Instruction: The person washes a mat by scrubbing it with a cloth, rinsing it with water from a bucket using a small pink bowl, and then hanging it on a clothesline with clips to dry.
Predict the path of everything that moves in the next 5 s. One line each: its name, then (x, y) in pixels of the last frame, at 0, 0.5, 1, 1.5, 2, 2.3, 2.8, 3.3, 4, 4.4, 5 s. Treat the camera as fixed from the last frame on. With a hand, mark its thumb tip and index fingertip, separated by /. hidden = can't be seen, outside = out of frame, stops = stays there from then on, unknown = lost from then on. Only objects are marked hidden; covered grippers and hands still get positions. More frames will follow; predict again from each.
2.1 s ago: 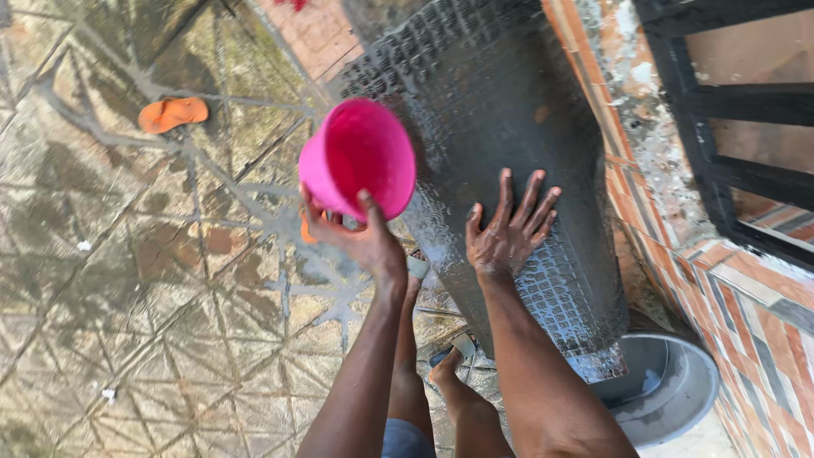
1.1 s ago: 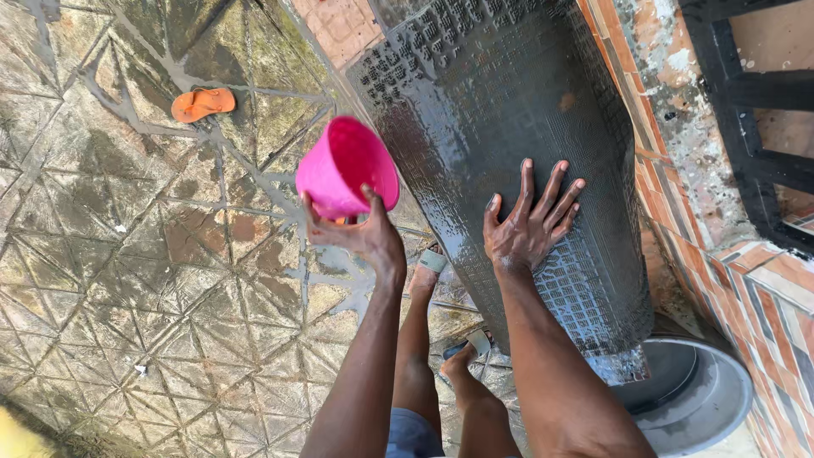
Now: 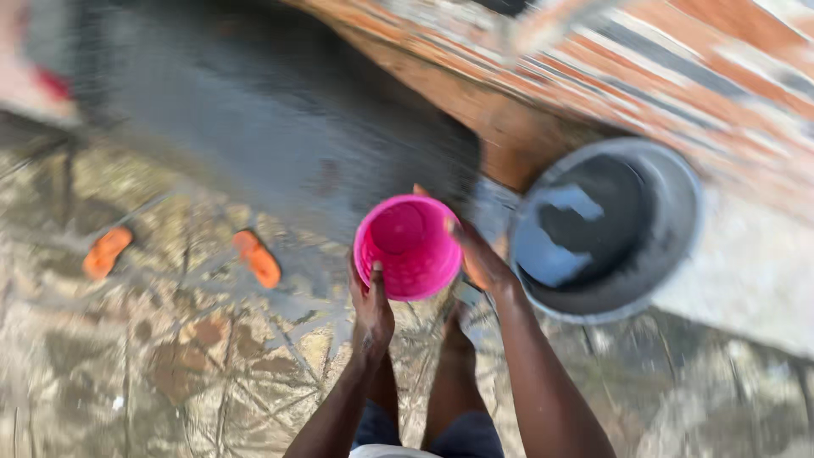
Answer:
small pink plastic bowl: (407, 247) (582, 274) (547, 242) (532, 239) (405, 256) (365, 254) (353, 219) (252, 293) (516, 178) (483, 157) (503, 183)
black rubber mat: (273, 114) (273, 114) (273, 114) (273, 114) (293, 128) (292, 123) (220, 90) (239, 139) (322, 174) (307, 145) (343, 143)
left hand: (375, 263)/(363, 236) (535, 294)/(527, 275) (486, 302)/(482, 287) (355, 233)/(339, 259) (317, 206)/(331, 215) (312, 209)/(320, 212) (264, 180)/(291, 179) outside/(100, 394) (351, 186)/(380, 241) (397, 221)/(371, 233) (251, 171)/(262, 144)
right hand: (457, 228)/(425, 200) (578, 274)/(615, 279) (558, 255)/(568, 244) (559, 258)/(587, 229) (416, 269)/(441, 226) (365, 267)/(399, 214) (317, 253)/(390, 218) unknown

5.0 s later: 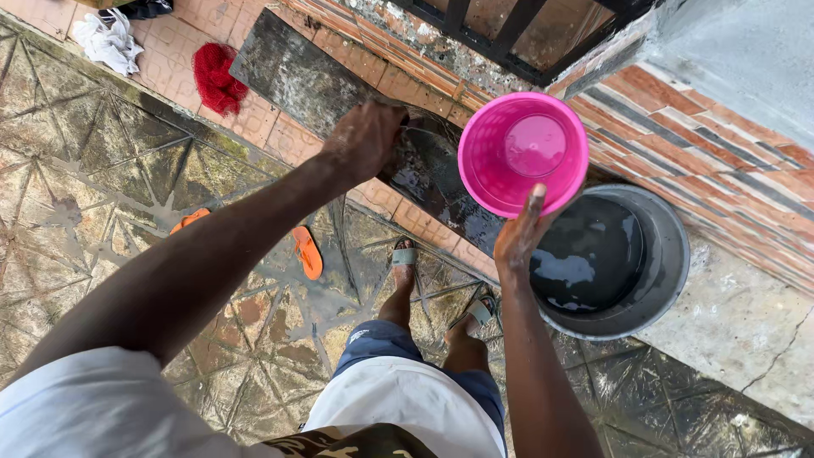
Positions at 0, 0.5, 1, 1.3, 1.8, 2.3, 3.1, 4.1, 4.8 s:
small pink plastic bowl: (523, 154) (516, 157) (461, 203) (478, 210) (581, 272) (595, 294) (575, 237) (466, 154) (396, 86)
black rubber mat: (410, 150) (347, 192) (401, 135) (384, 144) stops
left hand: (386, 130)/(391, 119) (397, 129)/(390, 108) (392, 80)/(394, 52) (450, 179)/(443, 147) (540, 271)/(551, 260) (543, 285)/(550, 269) (545, 238)/(539, 226) (447, 145)/(417, 137) (404, 120)/(374, 97)
right hand: (529, 206)/(539, 189) (522, 205)/(592, 167) (455, 210)/(493, 192) (479, 213)/(511, 204) (594, 281)/(602, 291) (576, 291)/(613, 296) (590, 258)/(609, 246) (463, 167)/(496, 138) (387, 116)/(409, 73)

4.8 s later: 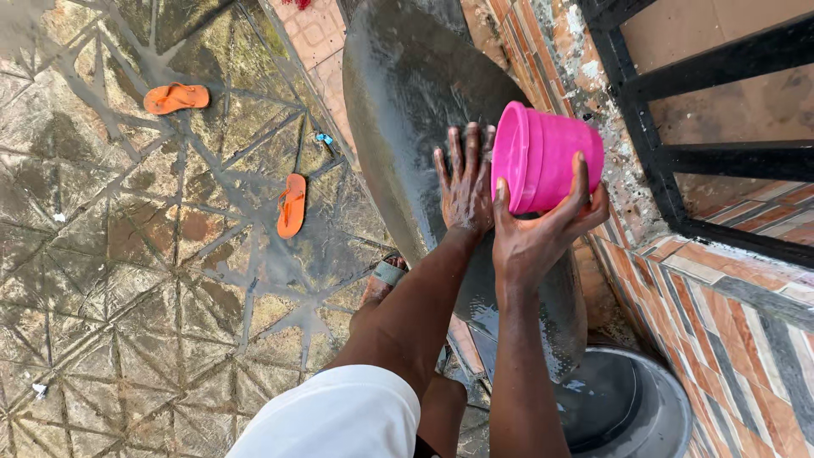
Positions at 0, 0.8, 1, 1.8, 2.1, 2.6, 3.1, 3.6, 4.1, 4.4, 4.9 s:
small pink plastic bowl: (544, 158) (621, 378) (642, 456) (535, 388) (593, 432) (625, 457) (626, 404) (585, 346) (601, 452) (557, 453) (538, 394)
left hand: (502, 177)/(488, 127) (559, 298)/(581, 268) (566, 402)/(602, 393) (506, 410)/(522, 403) (543, 391)/(556, 399) (539, 364)/(582, 332) (534, 304)/(546, 270) (486, 278)/(490, 229) (539, 416)/(572, 400) (516, 444)/(541, 438) (489, 401)/(502, 387)
right hand: (499, 183)/(581, 158) (597, 385)/(651, 401) outside (534, 400)/(537, 408) (583, 443)/(598, 445) (594, 443)/outside (564, 384)/(646, 405) (522, 336)/(601, 354) (593, 451)/outside (544, 441)/outside (536, 401)/(542, 407)

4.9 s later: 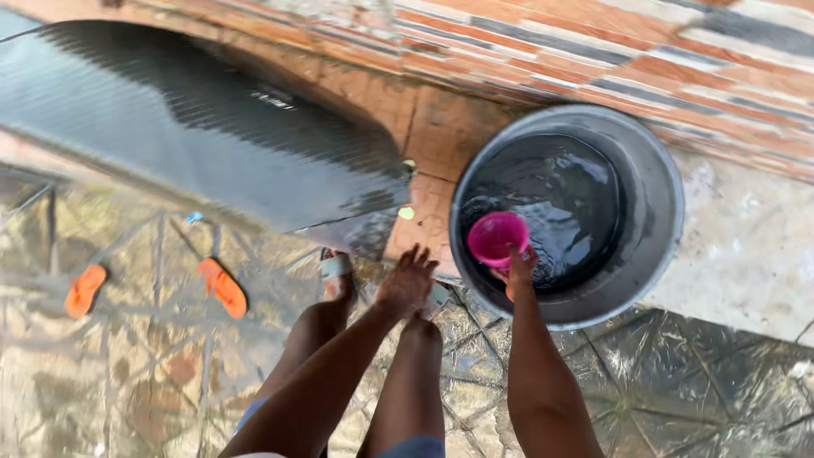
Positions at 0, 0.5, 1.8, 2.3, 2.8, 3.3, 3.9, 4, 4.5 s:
small pink plastic bowl: (499, 239) (420, 171) (517, 232) (527, 225) (527, 225) hidden hidden hidden hidden
black rubber mat: (203, 134) (203, 134) (203, 134) (210, 132) (116, 130) (103, 311) outside outside outside
left hand: (434, 283)/(437, 262) (223, 205)/(190, 199) (327, 206)/(285, 145) (333, 220)/(295, 158) (213, 308)/(75, 196) outside outside outside outside
right hand: (503, 247)/(526, 247) (445, 191)/(492, 166) (552, 243)/(538, 246) (391, 138)/(432, 145) (1, 175)/(79, 143) outside outside outside outside

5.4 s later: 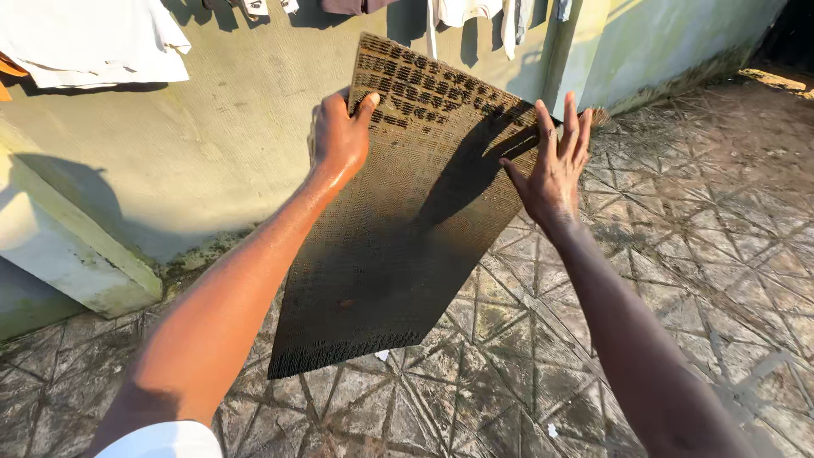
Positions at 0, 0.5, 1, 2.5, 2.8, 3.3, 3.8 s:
black rubber mat: (401, 210) (407, 145) (440, 124) (380, 49) (417, 44) (465, 72) (494, 91)
left hand: (377, 98)/(370, 109) (371, 76)/(366, 84) (398, 70)/(390, 82) unknown
right hand: (503, 164)/(545, 101) (479, 91)/(493, 81) (487, 69)/(496, 61) outside outside (522, 17)/(520, 16) (544, 45)/(545, 46)

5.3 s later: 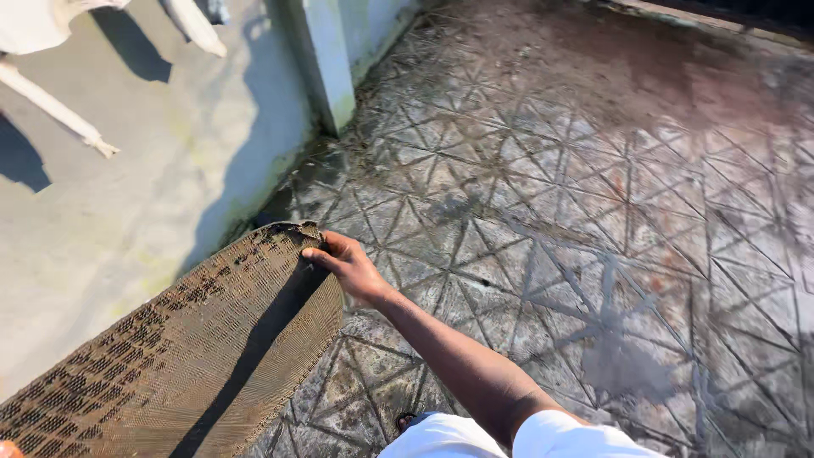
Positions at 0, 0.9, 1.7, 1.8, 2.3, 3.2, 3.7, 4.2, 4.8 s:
black rubber mat: (191, 363) (432, 259) (456, 283) (453, 280) (415, 234) outside outside outside hidden
left hand: (69, 333)/(45, 336) (353, 214)/(351, 217) (391, 224)/(391, 228) (386, 221)/(385, 222) (328, 234)/(330, 236) outside outside outside unknown
right hand: (311, 254)/(305, 247) (548, 259)/(552, 247) (574, 296)/(574, 301) (570, 290)/(573, 289) (487, 211)/(488, 206) (30, 341)/(26, 341) outside outside unknown

